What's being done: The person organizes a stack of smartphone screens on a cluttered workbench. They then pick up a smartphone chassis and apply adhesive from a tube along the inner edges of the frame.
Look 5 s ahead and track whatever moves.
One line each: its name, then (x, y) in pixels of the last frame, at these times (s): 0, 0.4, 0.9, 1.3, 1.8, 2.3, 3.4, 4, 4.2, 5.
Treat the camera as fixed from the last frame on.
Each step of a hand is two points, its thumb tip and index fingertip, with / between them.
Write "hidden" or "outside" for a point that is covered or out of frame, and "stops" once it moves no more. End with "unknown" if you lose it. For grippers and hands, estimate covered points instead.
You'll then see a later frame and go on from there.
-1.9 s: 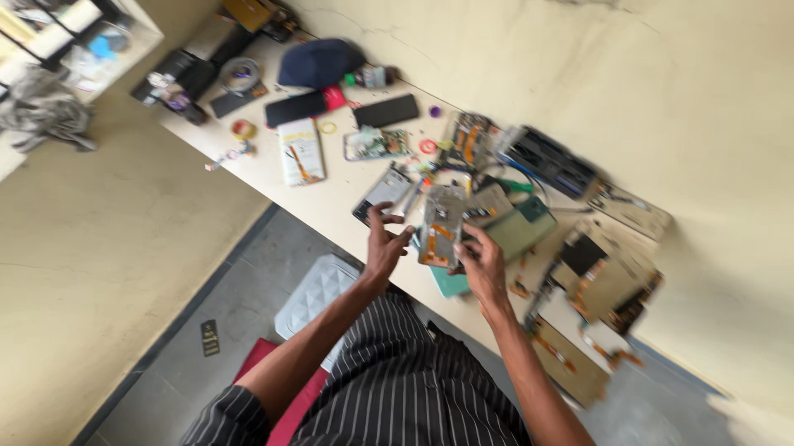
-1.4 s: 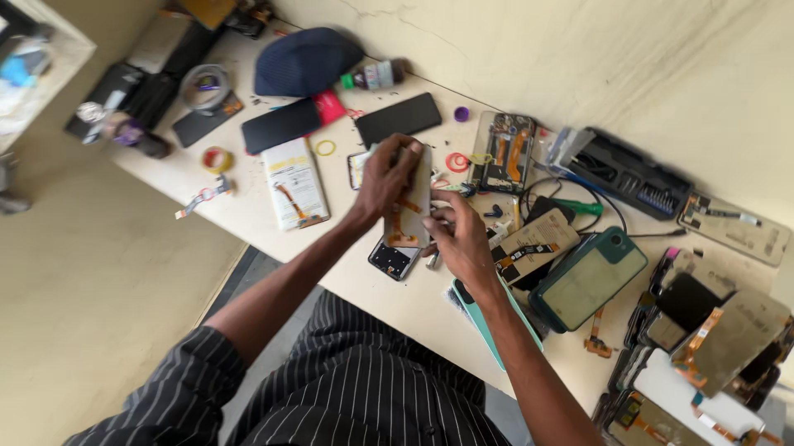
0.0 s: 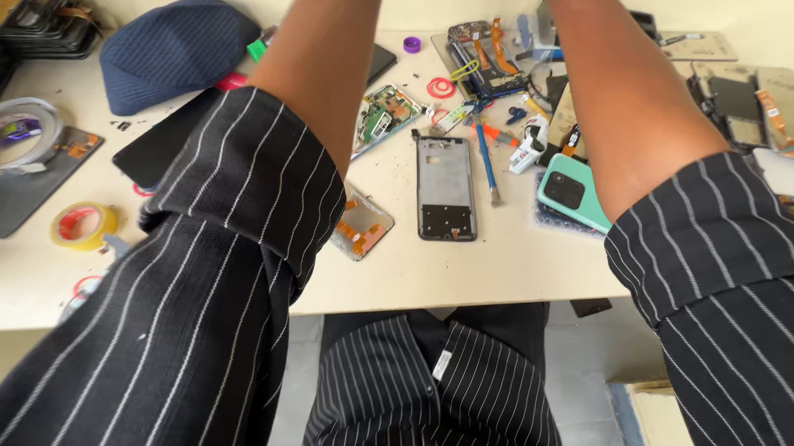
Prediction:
mint green phone: (581, 196) (581, 196) (581, 196) (581, 196) (581, 196) (629, 181) (628, 192) (621, 197) (621, 198) (644, 228)
left hand: (453, 21)/(449, 12) outside (498, 125)/(494, 120) (474, 95)/(473, 93) (463, 120)/(465, 96) (476, 146)/(475, 100) (541, 202)/(542, 188) (550, 209)/(537, 189) (549, 214)/(539, 196) (531, 279)/(593, 268)

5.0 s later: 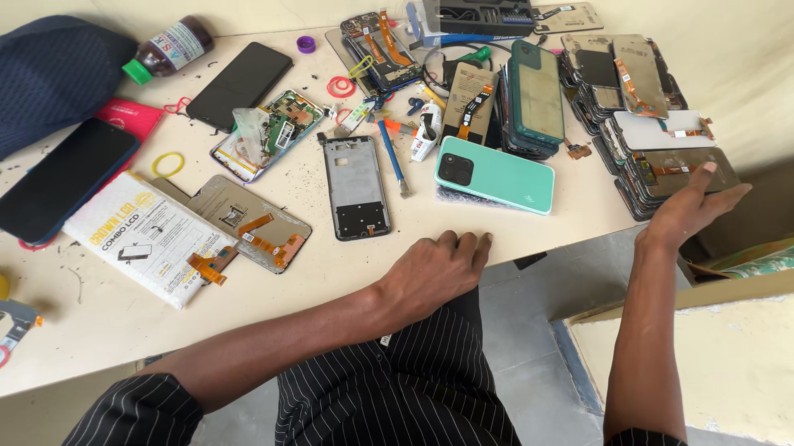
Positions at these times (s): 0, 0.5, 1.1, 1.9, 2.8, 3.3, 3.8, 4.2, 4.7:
thick stack of metal-backed screens: (680, 176) (683, 177) (674, 178) (648, 146) (651, 143) (653, 140) (651, 133) (638, 126) (649, 122)
left hand: (439, 262)/(481, 234) (519, 281)/(543, 252) (580, 245)/(614, 216) (592, 199)/(605, 192) (605, 170)/(600, 143) (576, 73)/(588, 55) (521, 48)/(530, 43) (563, 62)/(579, 51) (587, 158)/(608, 111)
right hand: (708, 172)/(743, 190) (692, 156)/(745, 185) (691, 169)/(734, 193) (660, 148)/(702, 163) (652, 145)/(700, 157) (649, 138)/(699, 152) (646, 130)/(698, 144) (684, 117)/(716, 131) (677, 108)/(671, 142)

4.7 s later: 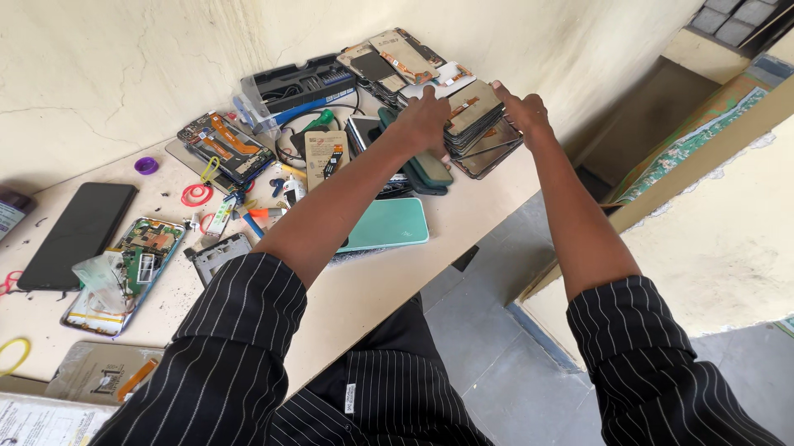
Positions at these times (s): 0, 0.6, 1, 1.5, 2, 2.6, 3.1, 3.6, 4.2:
dark green cased phone: (424, 164) (423, 164) (418, 159) (463, 181) (444, 172) (449, 180) stops
thick stack of metal-backed screens: (473, 111) (467, 119) (467, 119) (467, 119) (467, 119) (481, 118) (481, 109) (484, 100) (483, 69)
left hand: (444, 161)/(440, 114) (411, 134)/(423, 105) (379, 131)/(385, 98) (383, 146)/(395, 142) (396, 149)/(398, 121) (469, 107)/(453, 109) (460, 111)/(446, 113) (461, 116)/(442, 113) (465, 81)/(445, 83)
right hand: (496, 87)/(511, 113) (404, 184)/(435, 159) (410, 184)/(433, 151) (464, 207)/(483, 169) (445, 192)/(467, 163) (491, 96)/(505, 107) (494, 96)/(507, 101) (496, 85)/(498, 86) (504, 50)/(505, 56)

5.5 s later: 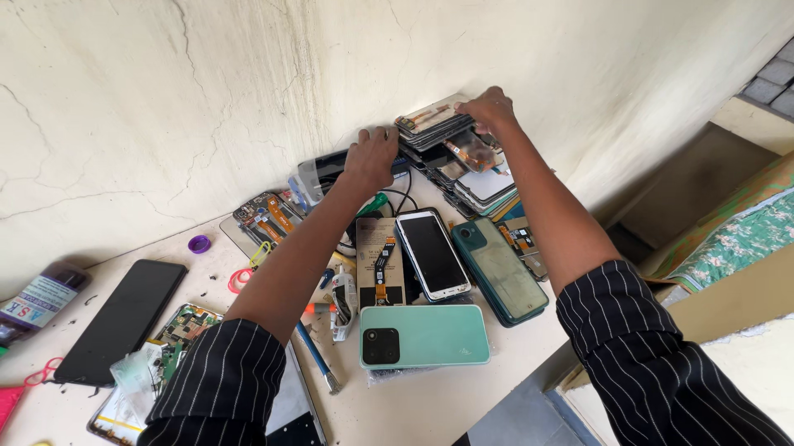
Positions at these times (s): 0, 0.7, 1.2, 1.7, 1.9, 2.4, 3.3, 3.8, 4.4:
thin bunch of metal-backed screens: (526, 245) (526, 245) (570, 236) (580, 232) (589, 233) (577, 186) (429, 98) (433, 114) (433, 114)
white-topped stack of screens: (486, 186) (486, 186) (486, 186) (486, 186) (486, 186) (486, 186) (486, 186) (500, 180) (506, 180)
left hand: (382, 176)/(389, 131) (501, 221)/(484, 203) (551, 280)/(529, 237) (550, 276)/(552, 242) (561, 278)/(561, 242) (541, 198)/(522, 165) (402, 117)/(398, 122) (465, 193)/(452, 180) (489, 222)/(461, 179)
right hand: (456, 106)/(478, 104) (559, 178)/(573, 184) (566, 220)/(577, 211) (576, 220)/(583, 210) (585, 220)/(588, 213) (588, 158)/(592, 144) (465, 79)/(465, 83) (529, 148)/(540, 160) (534, 196)/(538, 184)

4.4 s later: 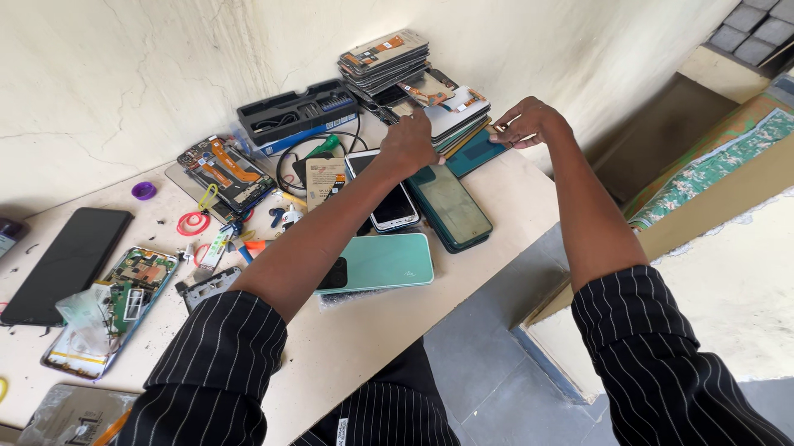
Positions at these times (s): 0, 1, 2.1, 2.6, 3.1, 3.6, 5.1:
blue-backed screen: (475, 151) (525, 116) (409, 87) stops
white-topped stack of screens: (454, 118) (451, 116) (450, 122) (462, 128) (497, 101) (401, 17) (363, 35)
small bunch of beige, blue and yellow screens: hidden hidden hidden hidden hidden (449, 136) (483, 130)
left hand: (444, 167)/(418, 124) (446, 161)/(426, 139) (414, 128)/(394, 115) (433, 141)/(419, 128) (464, 123)/(441, 111) (375, 60)/(364, 46) (446, 160)/(431, 142)
right hand: (492, 142)/(497, 131) (550, 99)/(550, 99) (473, 90)/(486, 102) (477, 104)/(484, 116) (525, 80)/(523, 83) (430, 2)/(432, 15) (503, 114)/(511, 116)

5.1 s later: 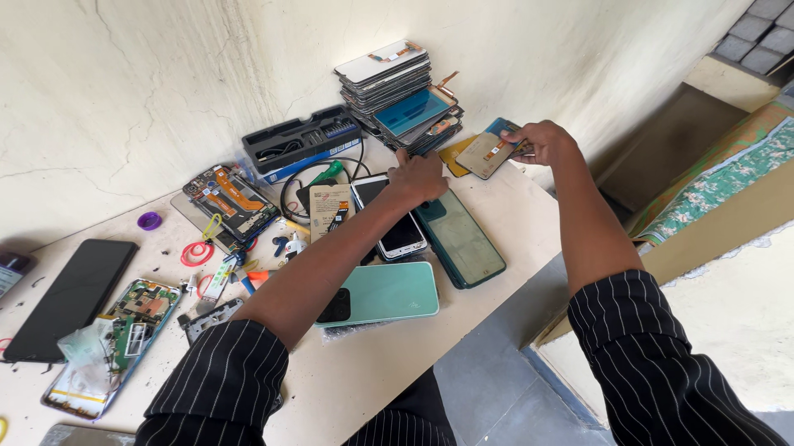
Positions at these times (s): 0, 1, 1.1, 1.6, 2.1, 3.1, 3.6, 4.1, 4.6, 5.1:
small bunch of beige, blue and yellow screens: (484, 152) (400, 115) (394, 110) stops
white and black adhesive tube: (297, 283) (297, 283) (297, 283) (297, 283) (297, 283) (297, 283) (280, 254) (253, 260) (244, 254) (233, 272)
grey and black phone chassis: (213, 321) (213, 321) (213, 321) (213, 321) (213, 321) (213, 321) outside outside outside outside
left hand: (446, 184)/(432, 166) (388, 146)/(363, 134) (382, 149)/(354, 137) (206, 229)/(171, 181) outside/(44, 246) (161, 346)/(158, 334) (218, 373)/(161, 337) (208, 378)/(116, 320) (38, 387)/(148, 324) (13, 392)/(144, 329)
right hand: (504, 136)/(512, 138) (421, 75)/(428, 50) (406, 65)/(409, 46) (162, 183)/(128, 188) (25, 295)/(25, 258) (212, 299)/(208, 284) (258, 289)/(247, 251) (221, 284)/(219, 273) (201, 281)/(198, 269) (201, 284)/(182, 281)

